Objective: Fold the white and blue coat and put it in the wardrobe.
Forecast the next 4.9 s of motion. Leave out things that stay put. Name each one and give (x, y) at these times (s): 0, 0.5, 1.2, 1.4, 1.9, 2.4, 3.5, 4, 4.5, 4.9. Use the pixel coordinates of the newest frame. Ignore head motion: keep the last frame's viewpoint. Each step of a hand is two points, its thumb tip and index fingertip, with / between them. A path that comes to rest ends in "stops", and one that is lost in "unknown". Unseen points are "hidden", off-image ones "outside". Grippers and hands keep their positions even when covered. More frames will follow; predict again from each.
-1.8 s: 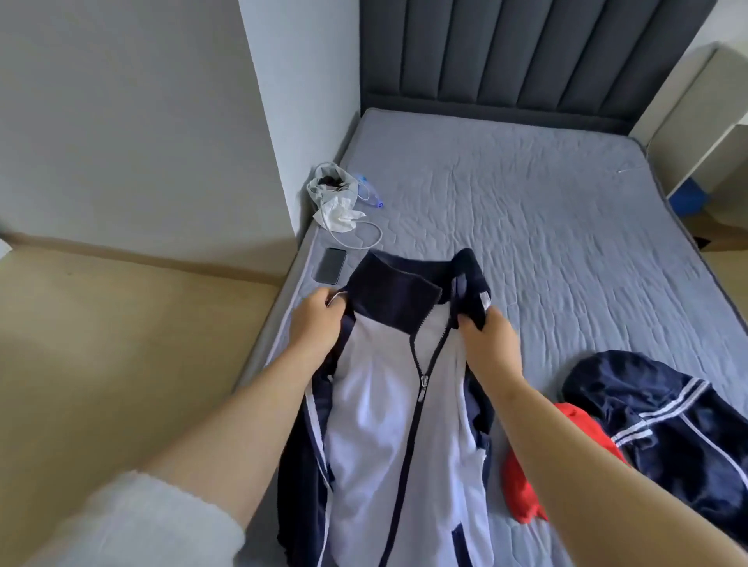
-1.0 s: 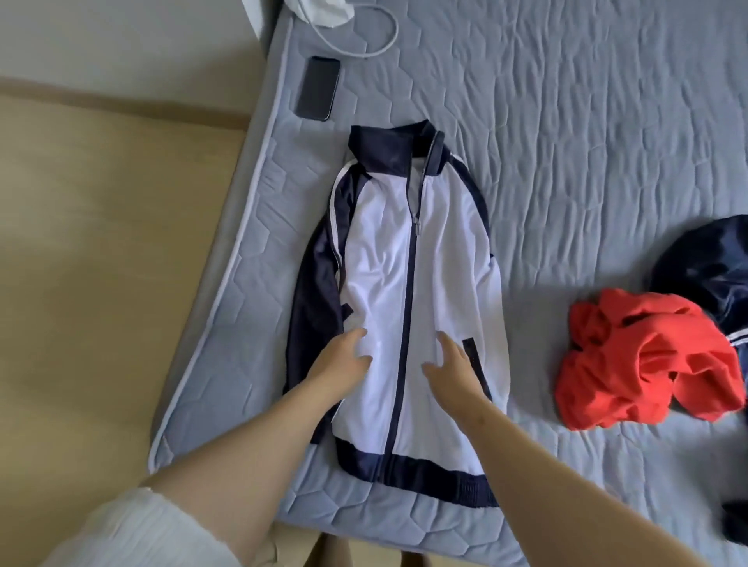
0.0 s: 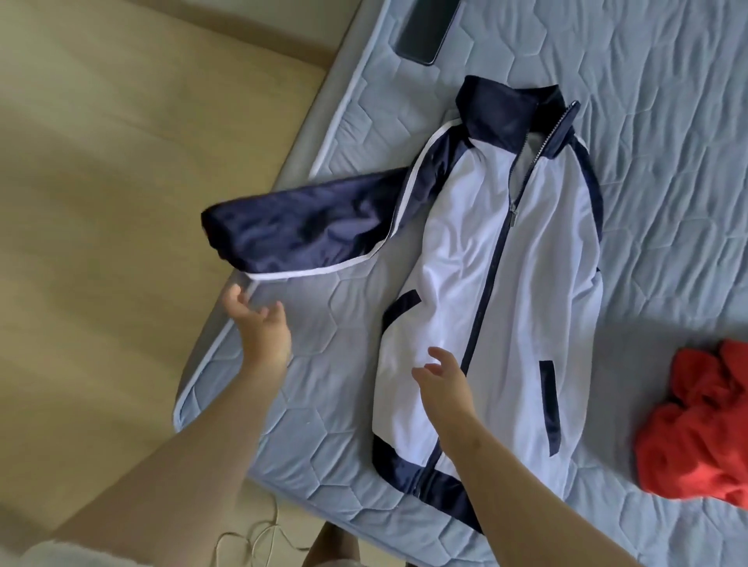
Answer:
white and navy zip-up jacket: (485, 298) (493, 289) (504, 295) (505, 296) (457, 307) (445, 306) (472, 320) (487, 345) (638, 463) outside
left hand: (270, 303)/(241, 285) (417, 388)/(425, 372) (454, 385)/(433, 349) (453, 395)/(453, 379) (266, 381)/(257, 392) (387, 473)/(398, 443) (427, 460)/(450, 441) (443, 477)/(466, 462) (688, 530)/(707, 521) outside
right hand: (418, 367)/(425, 344) (412, 409)/(425, 387) (485, 394)/(476, 397) (484, 392)/(471, 390) (413, 425)/(397, 412) (494, 478)/(488, 460) (510, 498)/(513, 481) (556, 517)/(564, 536) outside unknown

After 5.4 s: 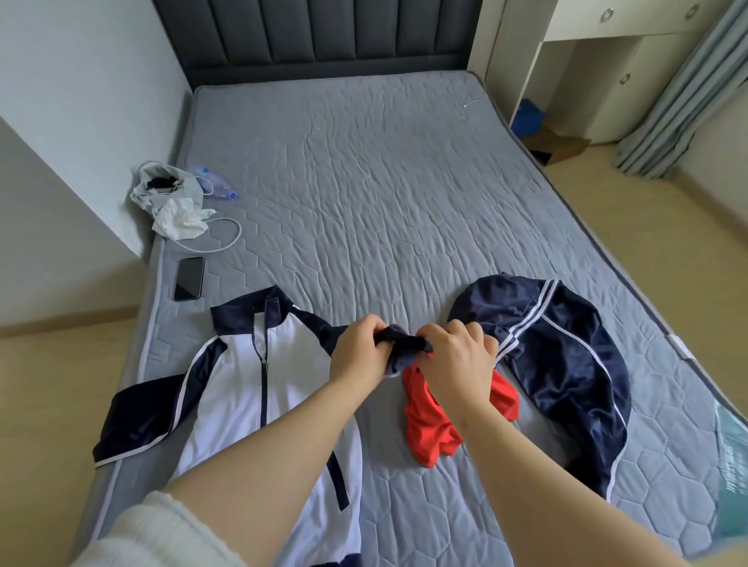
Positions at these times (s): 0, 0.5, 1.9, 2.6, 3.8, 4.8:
white and navy zip-up jacket: (267, 409) (272, 389) (254, 411) (252, 416) (273, 411) (282, 413)
left hand: (383, 334)/(385, 338) (390, 297)/(401, 298) (179, 390)/(185, 383) (202, 373)/(201, 361) (304, 353)/(312, 333) (328, 338)/(341, 330)
right hand: (424, 349)/(421, 339) (438, 290)/(424, 278) (265, 409)/(264, 393) (324, 371)/(331, 341) (338, 378)/(349, 372) (343, 378)/(347, 366)

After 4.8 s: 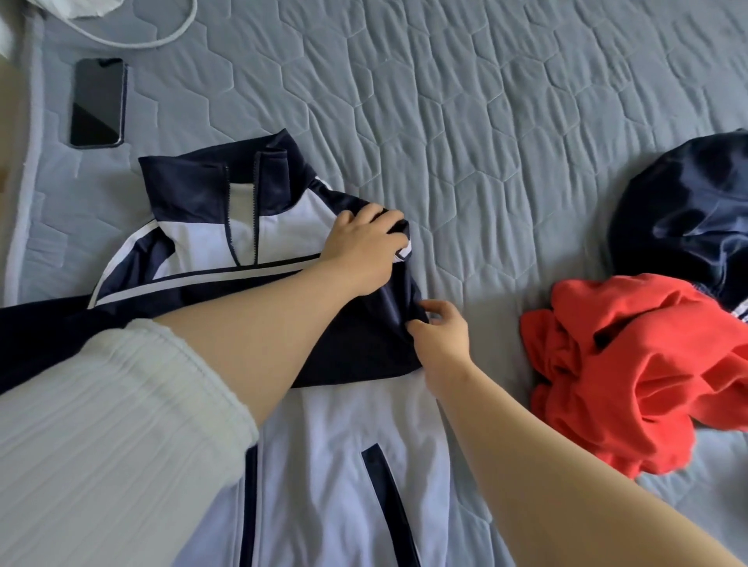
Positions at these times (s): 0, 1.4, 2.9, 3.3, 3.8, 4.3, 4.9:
white and navy zip-up jacket: (292, 386) (285, 385) (137, 412) (160, 395) (36, 429) (66, 432) (25, 442)
left hand: (383, 245)/(408, 231) (282, 335)/(291, 295) outside outside outside outside outside
right hand: (410, 326)/(415, 301) (359, 367)/(359, 330) outside outside outside outside outside

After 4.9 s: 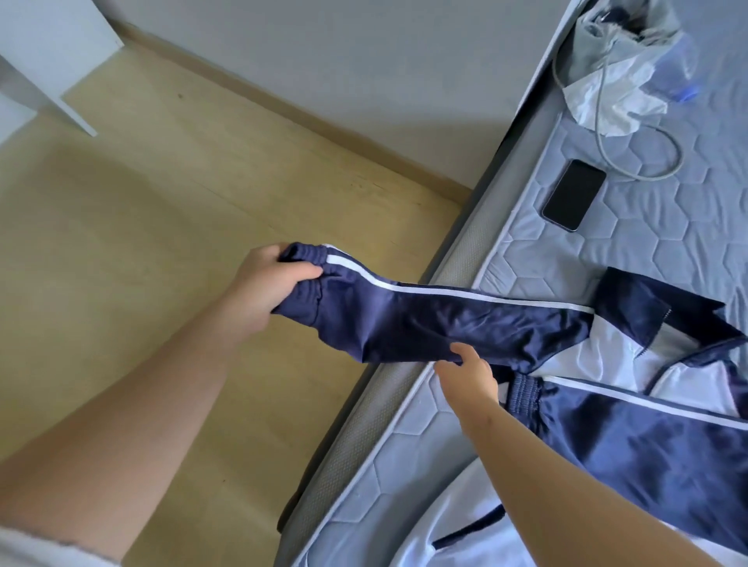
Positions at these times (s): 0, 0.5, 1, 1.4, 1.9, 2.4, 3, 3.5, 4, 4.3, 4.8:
white and navy zip-up jacket: (608, 479) (636, 518) (653, 517) (646, 515) (604, 508) (594, 500) outside outside outside outside (635, 518)
left hand: (320, 266)/(320, 258) (698, 371)/(702, 363) outside outside outside outside outside outside outside (609, 541)/(621, 483) (474, 507)/(445, 473)
right hand: (442, 362)/(450, 338) (648, 417)/(632, 403) outside outside outside outside outside outside outside outside outside

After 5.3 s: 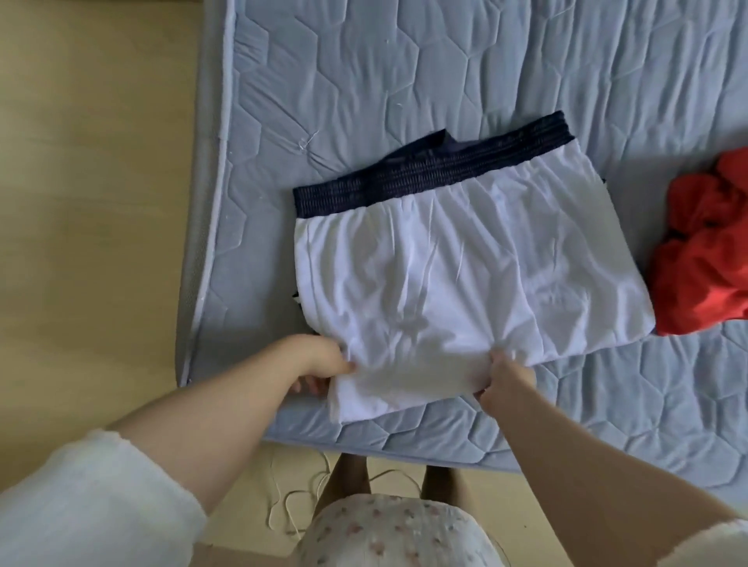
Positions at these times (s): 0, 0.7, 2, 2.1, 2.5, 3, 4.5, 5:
white and navy zip-up jacket: (462, 275) (512, 329) (473, 299) (464, 320) (458, 324) (455, 322) (417, 347) (178, 353)
left hand: (353, 366)/(336, 380) (479, 287)/(448, 246) (382, 364)/(365, 327) (381, 399)/(369, 369) (392, 295)/(348, 231) (475, 250)/(456, 252) (347, 331)/(341, 339) outside
right hand: (488, 344)/(502, 353) (577, 387)/(574, 395) (577, 356)/(583, 360) (554, 386)/(561, 389) (547, 319)/(572, 306) (548, 323)/(565, 301) (498, 301)/(502, 316) (341, 142)/(380, 187)

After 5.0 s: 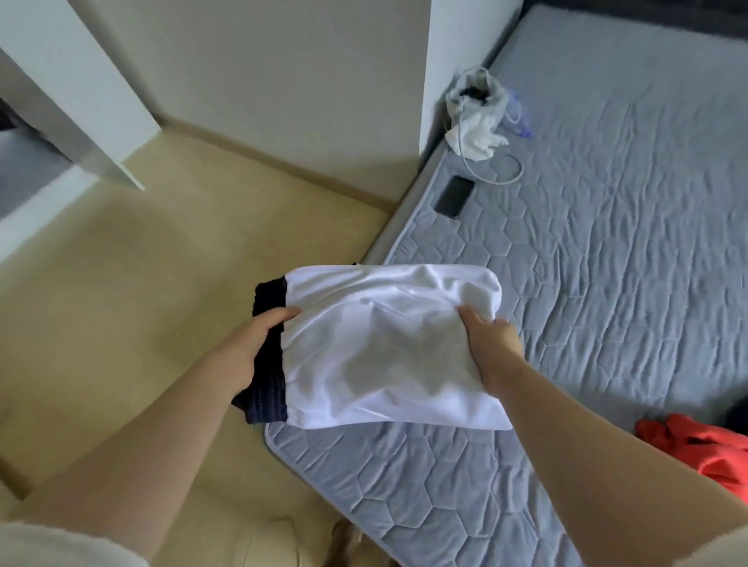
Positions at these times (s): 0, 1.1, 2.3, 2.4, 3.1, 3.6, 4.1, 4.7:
white and navy zip-up jacket: (380, 347) outside outside outside outside outside outside outside
right hand: (463, 302)/(469, 322) outside outside outside outside outside outside outside

